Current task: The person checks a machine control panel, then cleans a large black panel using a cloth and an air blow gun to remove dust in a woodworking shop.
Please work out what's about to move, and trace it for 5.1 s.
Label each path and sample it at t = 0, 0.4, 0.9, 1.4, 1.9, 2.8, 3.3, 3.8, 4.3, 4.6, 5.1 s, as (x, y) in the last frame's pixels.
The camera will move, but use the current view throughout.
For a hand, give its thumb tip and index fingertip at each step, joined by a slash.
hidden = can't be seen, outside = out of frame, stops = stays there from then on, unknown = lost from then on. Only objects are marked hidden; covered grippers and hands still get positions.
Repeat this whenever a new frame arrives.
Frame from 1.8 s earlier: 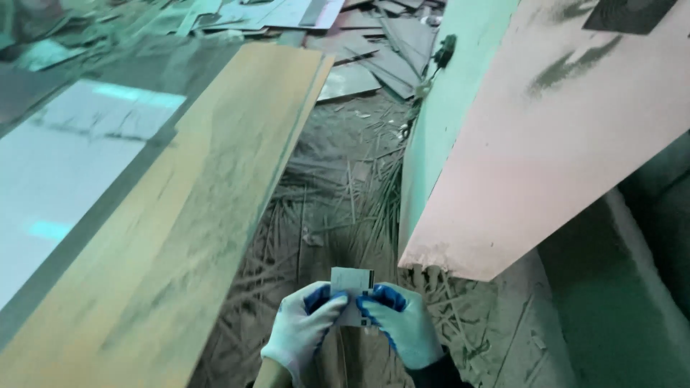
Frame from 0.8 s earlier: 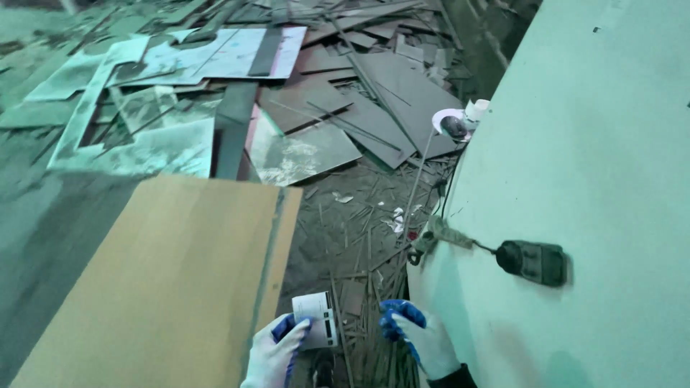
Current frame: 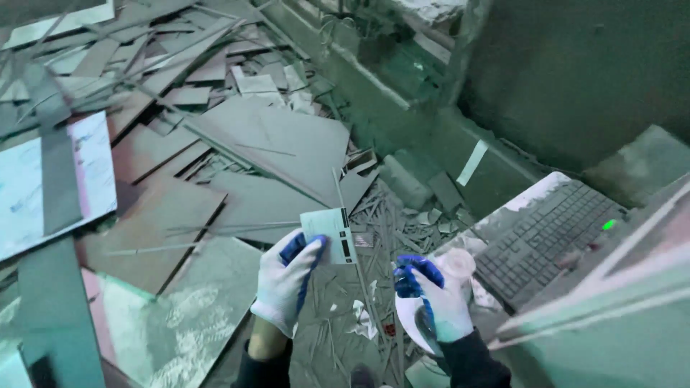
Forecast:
white barcode label: (329, 236) (347, 141) (460, 174) (552, 169) (576, 185) (579, 195) (582, 201) (584, 203) (584, 204) (585, 205) (583, 211)
dark computer mouse: (442, 339) (442, 339) (442, 339) (442, 341) (446, 362) (449, 339) (456, 340) (454, 341) (455, 333) stops
left hand: (321, 239)/(324, 233) (341, 139)/(332, 146) (456, 166)/(451, 171) (547, 159)/(550, 166) (579, 174)/(583, 184) (586, 186)/(585, 195) (589, 190)/(599, 192) (590, 193)/(597, 199) (594, 195)/(601, 198) stops
right hand: (409, 271)/(401, 259) (422, 213)/(421, 206) (439, 279)/(451, 280) (438, 328)/(449, 365) (447, 350)/(460, 381) (454, 329)/(465, 359) (458, 325)/(468, 360) (458, 326)/(466, 360) (462, 319)/(470, 351) stops

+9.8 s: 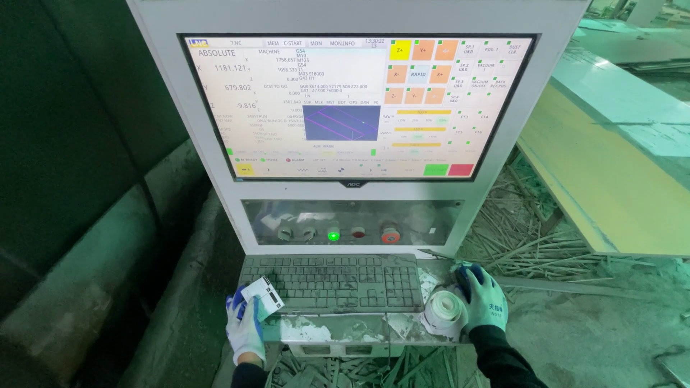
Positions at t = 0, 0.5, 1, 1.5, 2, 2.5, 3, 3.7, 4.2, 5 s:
white barcode label: (261, 297) (261, 298) (262, 299) (261, 299) (261, 300) (254, 294) stops
dark computer mouse: (466, 281) (466, 282) (466, 283) (465, 281) (465, 281) (461, 283) (450, 273) stops
right hand: (453, 288)/(465, 266) (454, 289)/(465, 267) (450, 292)/(465, 267) (452, 290)/(464, 268) (452, 289)/(464, 267) (449, 288)/(458, 271) (441, 278)/(449, 259) stops

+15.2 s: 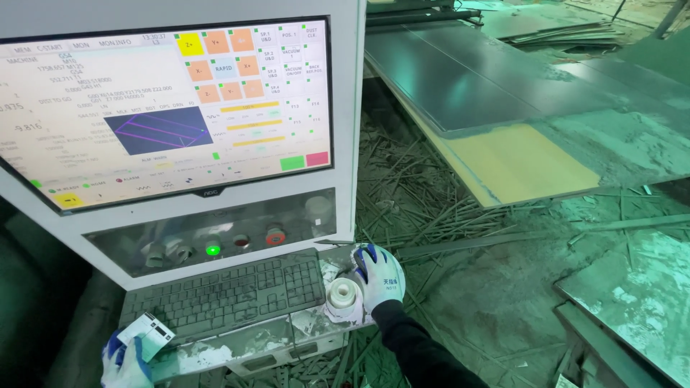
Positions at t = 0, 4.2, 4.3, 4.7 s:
white barcode label: (146, 336) (156, 324) stops
left hand: (129, 338)/(122, 335) (135, 322)/(128, 322) stops

